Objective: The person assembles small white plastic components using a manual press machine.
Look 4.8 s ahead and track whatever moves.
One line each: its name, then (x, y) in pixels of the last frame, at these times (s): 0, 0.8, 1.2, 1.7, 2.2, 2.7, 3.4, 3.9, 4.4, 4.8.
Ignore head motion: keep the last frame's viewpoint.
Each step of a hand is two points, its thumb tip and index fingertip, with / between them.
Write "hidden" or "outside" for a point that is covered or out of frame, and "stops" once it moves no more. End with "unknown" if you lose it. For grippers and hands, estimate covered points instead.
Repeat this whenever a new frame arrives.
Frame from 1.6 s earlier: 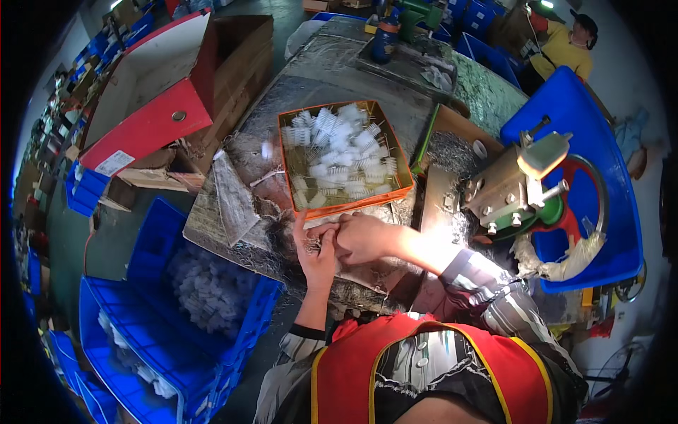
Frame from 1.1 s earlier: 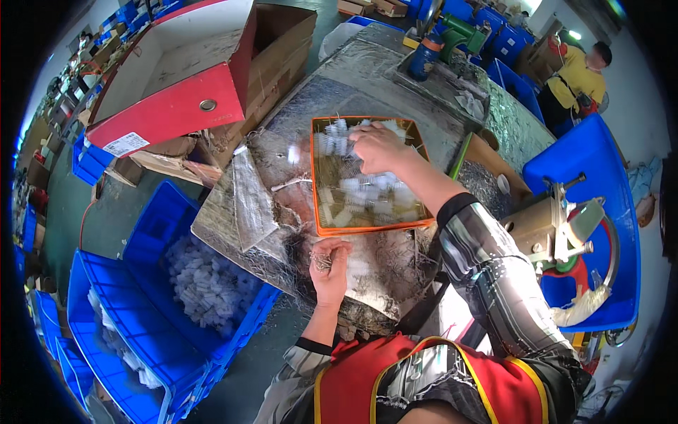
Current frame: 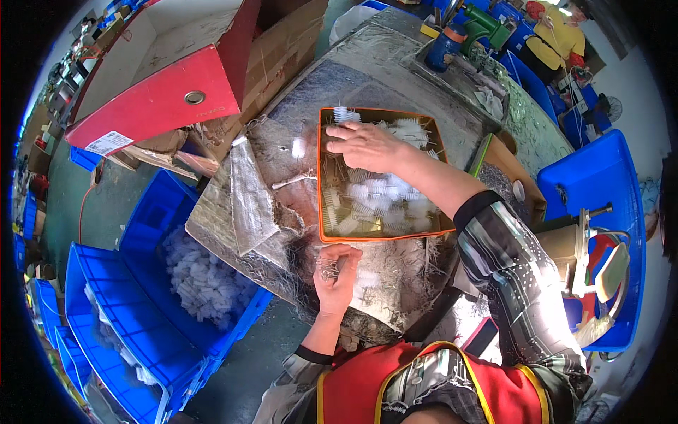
bunch of white wire-stem brushes: (345, 123) (356, 95) (420, 148) (429, 295) (433, 300) (466, 294) (440, 301) (469, 301) (460, 291) (459, 279)
left hand: (354, 257)/(347, 250) (354, 254)/(349, 247) (348, 249)/(345, 242) (429, 319)/(437, 300) (424, 309)/(433, 280) (444, 308)/(449, 292) (428, 291)/(427, 271) (460, 294)/(463, 280) (467, 271)/(470, 261) (461, 257)/(462, 250)
right hand: (353, 160)/(361, 162) (355, 99)/(350, 97) (439, 124)/(430, 116) (439, 294)/(438, 278) (429, 308)/(424, 303) (436, 312)/(452, 293) (410, 285)/(408, 275) (450, 321)/(452, 305) (494, 328)/(504, 314) (546, 332)/(552, 323)

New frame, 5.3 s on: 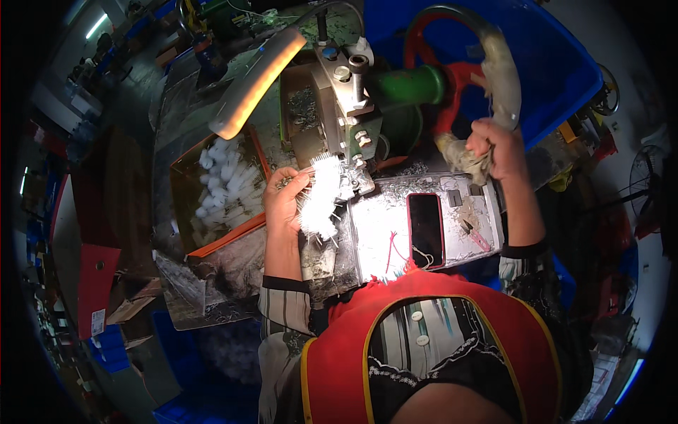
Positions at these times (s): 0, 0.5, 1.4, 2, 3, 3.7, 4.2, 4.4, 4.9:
bunch of white wire-stem brushes: (320, 197) (321, 196) (322, 189) (321, 186) (323, 179) (320, 181) stops
left hand: (307, 176)/(297, 174) (306, 174)/(296, 173) (305, 164)/(296, 163) (301, 165)/(290, 167) (300, 153)/(292, 157) (305, 160)/(294, 161) (305, 157)/(294, 161) (311, 161)/(297, 166) (309, 164)/(297, 165)
right hand: (478, 120)/(484, 140) (487, 111)/(492, 127) (472, 142)/(470, 147) (487, 84)/(497, 100) (474, 142)/(473, 150) (487, 110)/(492, 127) (477, 132)/(477, 144) (474, 131)/(474, 148) (483, 111)/(492, 130)

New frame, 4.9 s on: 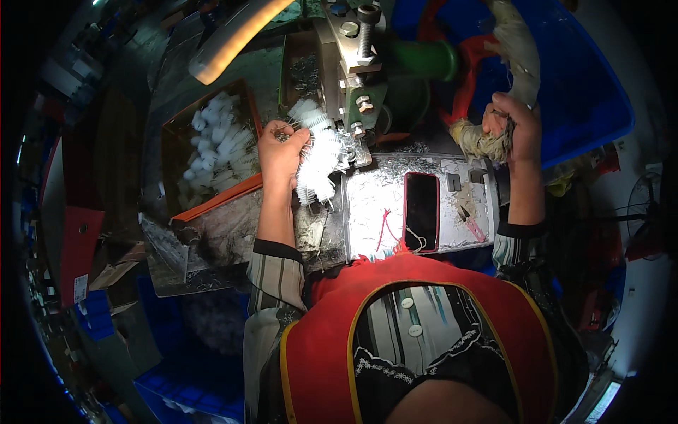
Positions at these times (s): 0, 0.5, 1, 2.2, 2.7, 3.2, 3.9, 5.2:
left hand: (306, 129)/(294, 130) (299, 125)/(288, 132) (296, 122)/(286, 128) (292, 126)/(281, 128) (298, 117)/(288, 120) (297, 125)/(286, 126) stops
right hand: (498, 97)/(505, 118) (499, 91)/(508, 114) (475, 125)/(473, 131) (504, 82)/(508, 102) (483, 124)/(489, 140) (505, 87)/(510, 109) (502, 90)/(510, 110) (499, 100)/(496, 116)

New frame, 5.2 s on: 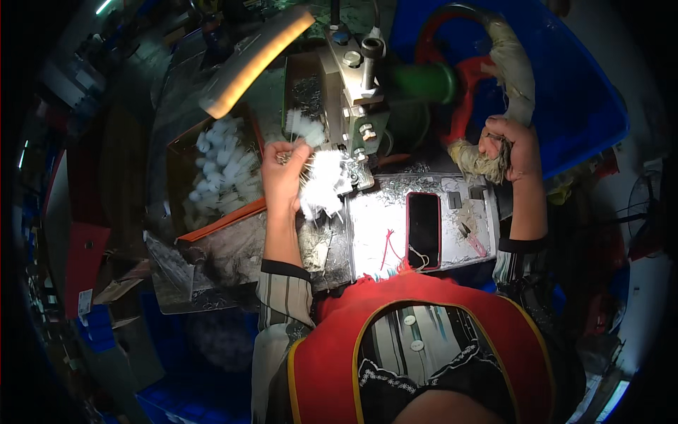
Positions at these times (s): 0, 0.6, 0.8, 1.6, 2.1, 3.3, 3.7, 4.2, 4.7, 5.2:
bunch of white wire-stem brushes: (320, 172) (318, 166) (319, 167) (322, 170) (322, 166) (323, 171) (322, 165) (318, 163) (323, 158) (319, 155)
right hand: (495, 120)/(493, 136) (500, 103)/(507, 123) (501, 93)/(513, 111) (500, 103)/(507, 120) (483, 141)/(483, 152) (496, 116)/(496, 134) (503, 89)/(508, 108) (491, 125)/(494, 142) (475, 143)/(478, 154) (502, 100)/(509, 121)

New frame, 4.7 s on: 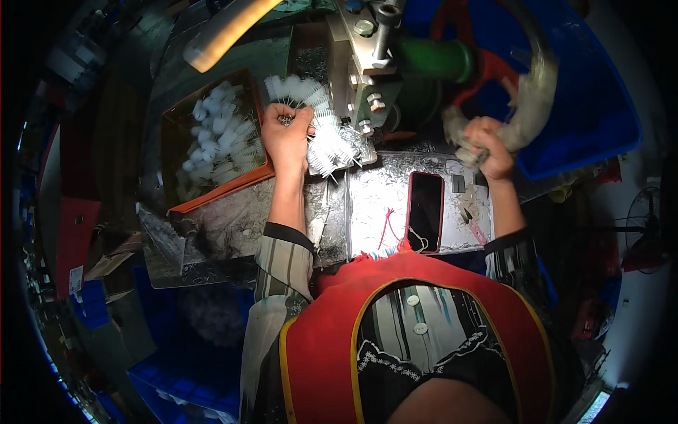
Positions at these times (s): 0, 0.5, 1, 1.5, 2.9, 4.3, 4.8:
bunch of white wire-stem brushes: (322, 129) (318, 126) (324, 129) (320, 135) (302, 124) (312, 128) (316, 132)
left hand: (308, 108)/(294, 113) (299, 109)/(287, 117) (307, 108)/(292, 115) (311, 120)/(288, 119) (282, 115)/(268, 129) (289, 117)/(273, 128) (298, 120)/(280, 129)
right hand: (484, 125)/(486, 137) (517, 84)/(522, 106) (480, 130)/(478, 140) (506, 104)/(508, 124) (519, 75)/(528, 99) (511, 94)/(513, 116) (519, 80)/(528, 104)

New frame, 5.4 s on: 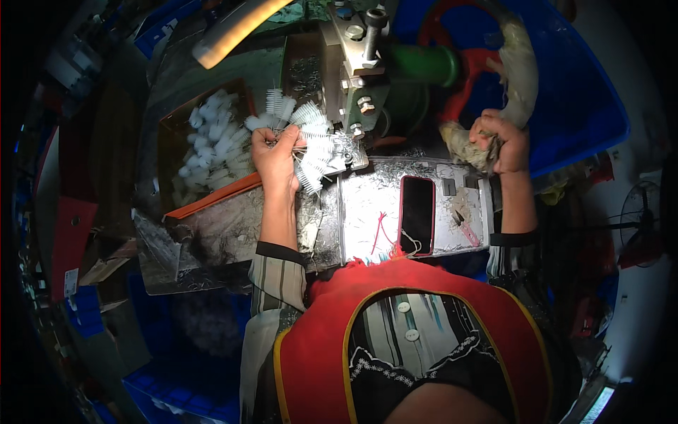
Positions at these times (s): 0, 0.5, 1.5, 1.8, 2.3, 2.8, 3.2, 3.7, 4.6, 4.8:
bunch of white wire-stem brushes: (308, 138) (310, 139) (308, 124) (309, 126) (303, 125) (301, 119) (285, 138) (309, 152) (300, 156) (285, 162)
left hand: (292, 126)/(274, 134) (292, 126)/(275, 135) (297, 117)/(280, 134) (297, 116)/(279, 134) (289, 111)/(276, 126) (289, 106)/(275, 120) (273, 121)/(262, 124) (305, 129)/(298, 132) (288, 131)/(282, 135) (266, 139)/(261, 145)
right hand: (489, 115)/(490, 131) (497, 107)/(500, 125) (501, 97)/(501, 116) (484, 124)/(484, 137) (506, 95)/(507, 111) (470, 133)/(472, 145) (493, 113)/(494, 131) (492, 114)/(494, 132) (470, 131)/(465, 137) (466, 149)/(460, 153)

